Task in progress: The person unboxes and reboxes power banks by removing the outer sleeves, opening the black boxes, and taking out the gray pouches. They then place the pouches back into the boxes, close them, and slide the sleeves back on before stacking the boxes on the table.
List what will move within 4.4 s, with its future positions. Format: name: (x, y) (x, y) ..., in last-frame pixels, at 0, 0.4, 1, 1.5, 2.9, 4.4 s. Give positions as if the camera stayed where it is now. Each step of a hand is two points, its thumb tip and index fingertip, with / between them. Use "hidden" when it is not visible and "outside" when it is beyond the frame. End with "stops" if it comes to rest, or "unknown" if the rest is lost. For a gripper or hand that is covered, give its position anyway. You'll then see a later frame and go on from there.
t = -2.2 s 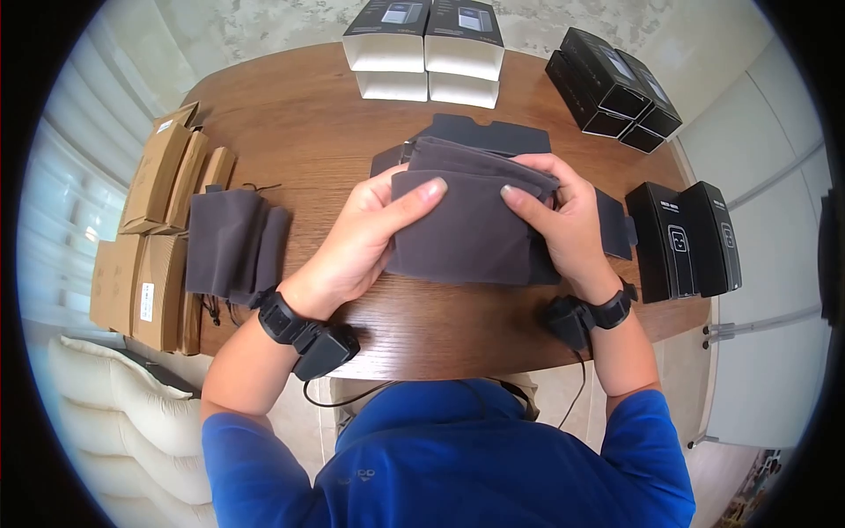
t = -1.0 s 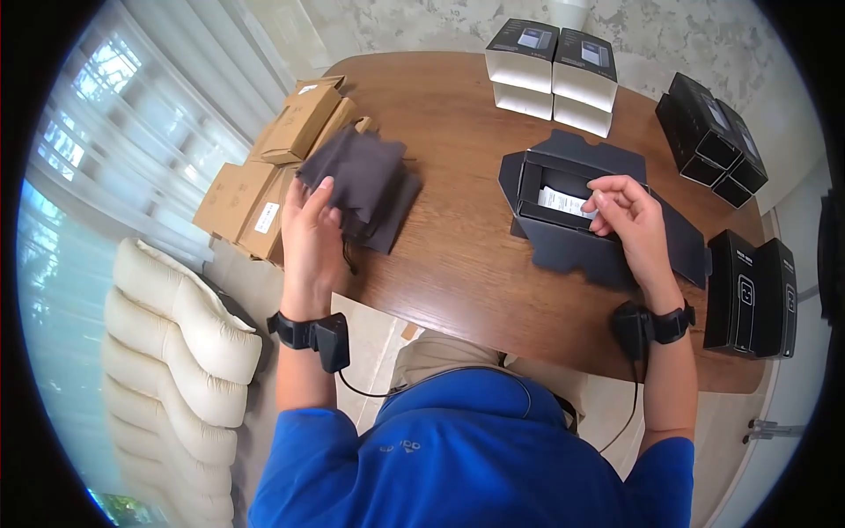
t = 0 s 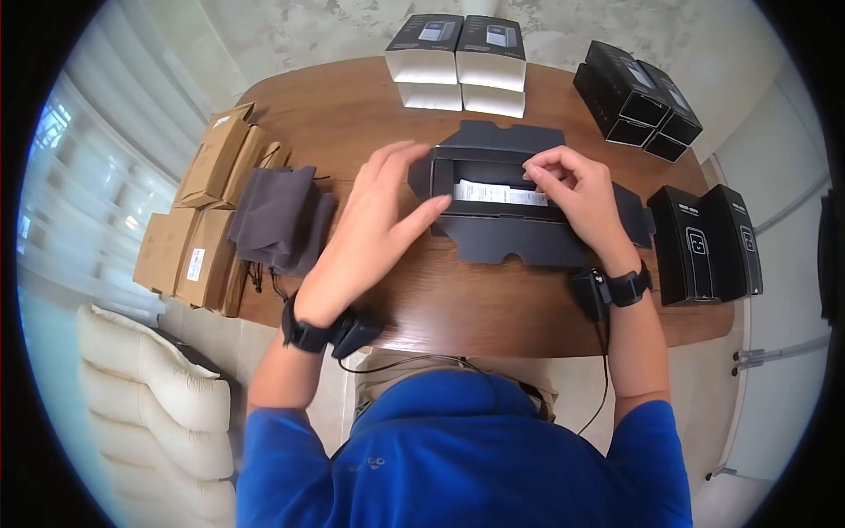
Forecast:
black box with robot drawing: (499, 194) (499, 194) (501, 189) (510, 191) (515, 192) (511, 182)
left hand: (438, 199)/(420, 149) (396, 137)/(401, 130) (448, 178)/(437, 142) (447, 171)/(451, 146) (475, 240)/(474, 165) (476, 250)/(446, 140)
right hand: (532, 171)/(533, 170) (559, 238)/(534, 181) (535, 254)/(511, 211) (549, 167)/(560, 132) (545, 177)/(549, 162) (502, 228)/(470, 196)

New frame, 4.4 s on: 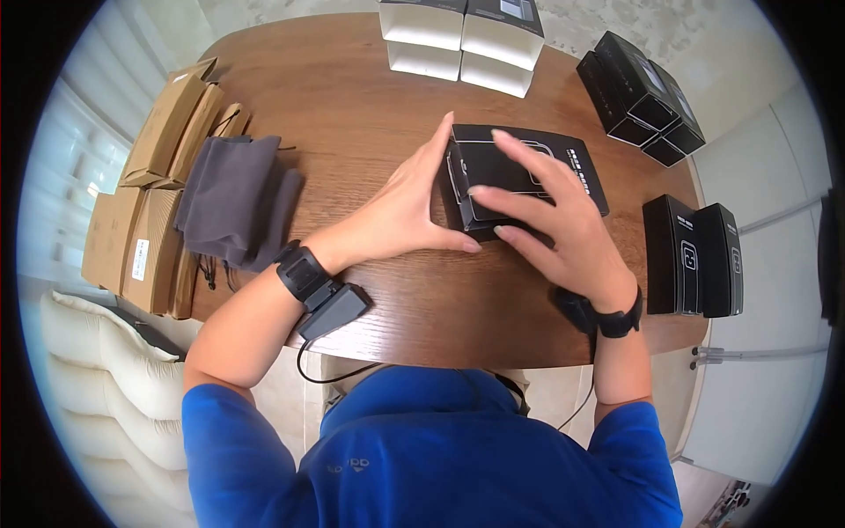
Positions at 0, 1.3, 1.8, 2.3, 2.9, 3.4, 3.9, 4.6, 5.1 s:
black box with robot drawing: (522, 176) (518, 180) (518, 185) (520, 188) (524, 191) (510, 197) (511, 169) (722, 254) (700, 249)
left hand: (474, 252)/(448, 116) (479, 246)/(453, 120) (478, 248)/(457, 126) (478, 223)/(472, 137) (475, 214)/(470, 169) (477, 193)/(471, 174) (463, 169)/(482, 168) (493, 300)/(515, 272) (492, 303)/(511, 277)
right hand: (510, 232)/(482, 194) (500, 232)/(496, 210) (489, 246)/(479, 216) (543, 177)/(529, 178) (561, 143)/(534, 134) (540, 171)/(537, 120) (635, 231)/(615, 185) (739, 314)/(713, 292) (709, 321)/(699, 315)

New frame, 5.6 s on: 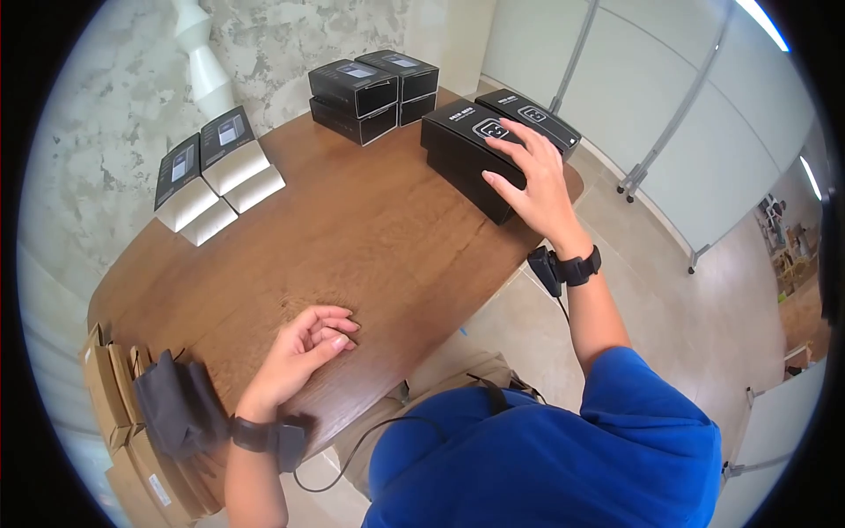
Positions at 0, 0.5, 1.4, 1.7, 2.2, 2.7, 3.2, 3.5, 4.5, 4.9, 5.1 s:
black printed power bank sleeve: (354, 84) (354, 84) (354, 84) (352, 80) (352, 80) (355, 80) (351, 101) (389, 181) (317, 267) (333, 256) (328, 251)
right hand: (495, 173)/(496, 143) (494, 165)/(491, 139) (307, 144)/(326, 95) (330, 99)/(361, 64) (335, 106)/(360, 73) (337, 104)/(365, 77) (350, 135)/(367, 98) (396, 199)/(412, 158) (326, 294)/(280, 234) (322, 194)/(327, 197) (323, 187)/(323, 195)

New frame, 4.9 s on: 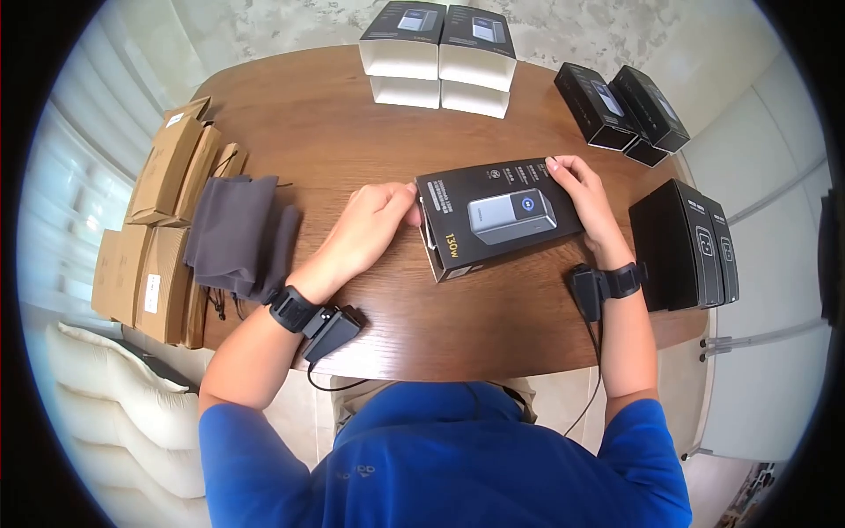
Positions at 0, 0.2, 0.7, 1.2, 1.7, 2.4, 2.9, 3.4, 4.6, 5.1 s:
black printed power bank sleeve: (499, 214) (498, 208) (500, 196) (498, 197) (470, 172) (474, 165) (452, 157) (465, 164) (596, 114) (542, 139)
black box with robot drawing: hidden hidden hidden hidden hidden hidden hidden hidden (444, 163) (484, 264)
left hand: (413, 189)/(407, 215) (413, 183)/(409, 201) (417, 180)/(422, 190) (422, 188)/(427, 191) (391, 156)/(374, 149) (411, 170)/(381, 138) (369, 145)/(347, 132) (390, 156)/(368, 133) (357, 137)/(353, 141) (410, 169)/(400, 174)
right hand: (548, 164)/(543, 166) (554, 159)/(543, 162) (586, 148)/(567, 143) (588, 154)/(571, 141) (560, 153)/(550, 162) (549, 158)/(542, 164) (568, 150)/(557, 151) (546, 163)/(534, 167) (646, 151)/(629, 138) (618, 146)/(600, 137)

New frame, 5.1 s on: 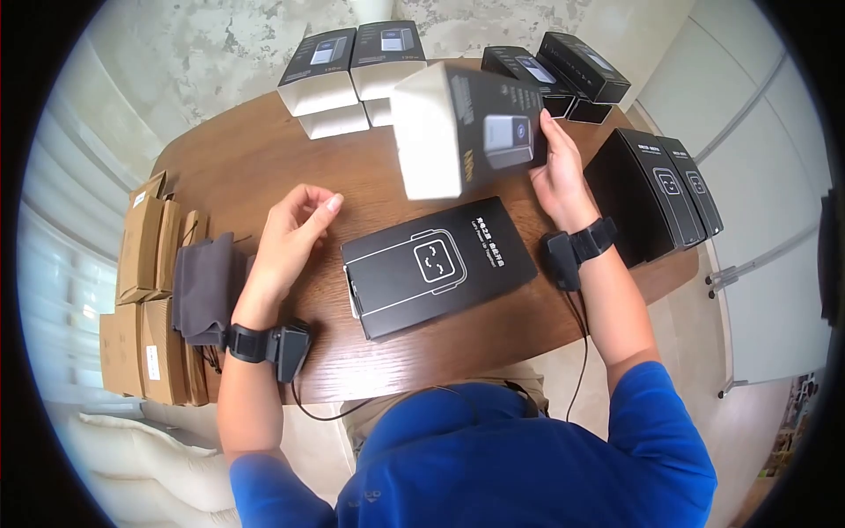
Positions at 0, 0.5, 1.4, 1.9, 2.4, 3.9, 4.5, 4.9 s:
black printed power bank sleeve: (469, 129) (418, 164) (283, 50) (378, 5) (395, 19) (381, 40) stops
black box with robot drawing: (438, 267) (438, 267) (438, 267) (438, 267) (438, 267) (425, 258) (427, 228) (427, 230)
left hand: (339, 197)/(337, 203) (344, 205)/(332, 187) (249, 105)/(253, 109) (387, 3)/(385, 11) (394, 18)/(394, 22) (385, 320)/(377, 217) (397, 221)/(381, 175) (387, 231)/(386, 190)
right hand: (547, 113)/(527, 110) (499, 130)/(485, 142) (475, 159)/(471, 165) (472, 166)/(471, 169) (467, 171)/(467, 176) (473, 161)/(467, 155) (503, 131)/(495, 127) (557, 112)/(557, 105)

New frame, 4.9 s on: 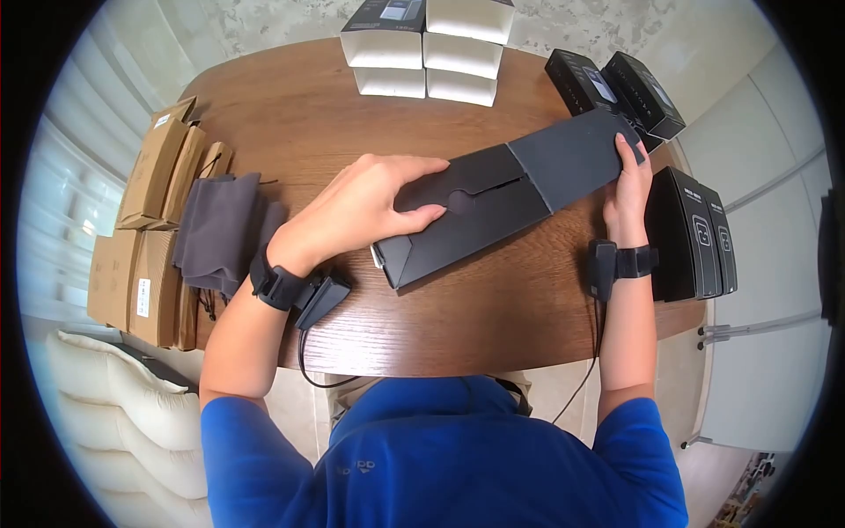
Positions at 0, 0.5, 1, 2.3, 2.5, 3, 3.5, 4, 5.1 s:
gray drawstring pouch: hidden (445, 206) (445, 206) (461, 211) (458, 213) (431, 141) (431, 149) (392, 165) (168, 178)
left hand: (434, 209)/(441, 166) (386, 145)/(391, 138) (425, 193)/(421, 162) (430, 228)/(428, 199) (426, 207)/(423, 193) (380, 117)/(388, 124) (416, 134)/(450, 143) (362, 94)/(443, 108) (151, 120)/(167, 108)
right hand: (619, 134)/(619, 127) (551, 153)/(545, 146) (536, 172)/(526, 185) (486, 267)/(479, 176) (485, 267)/(479, 177) (488, 240)/(506, 136) (488, 236)/(491, 150) (493, 219)/(492, 153) (489, 220)/(484, 188)

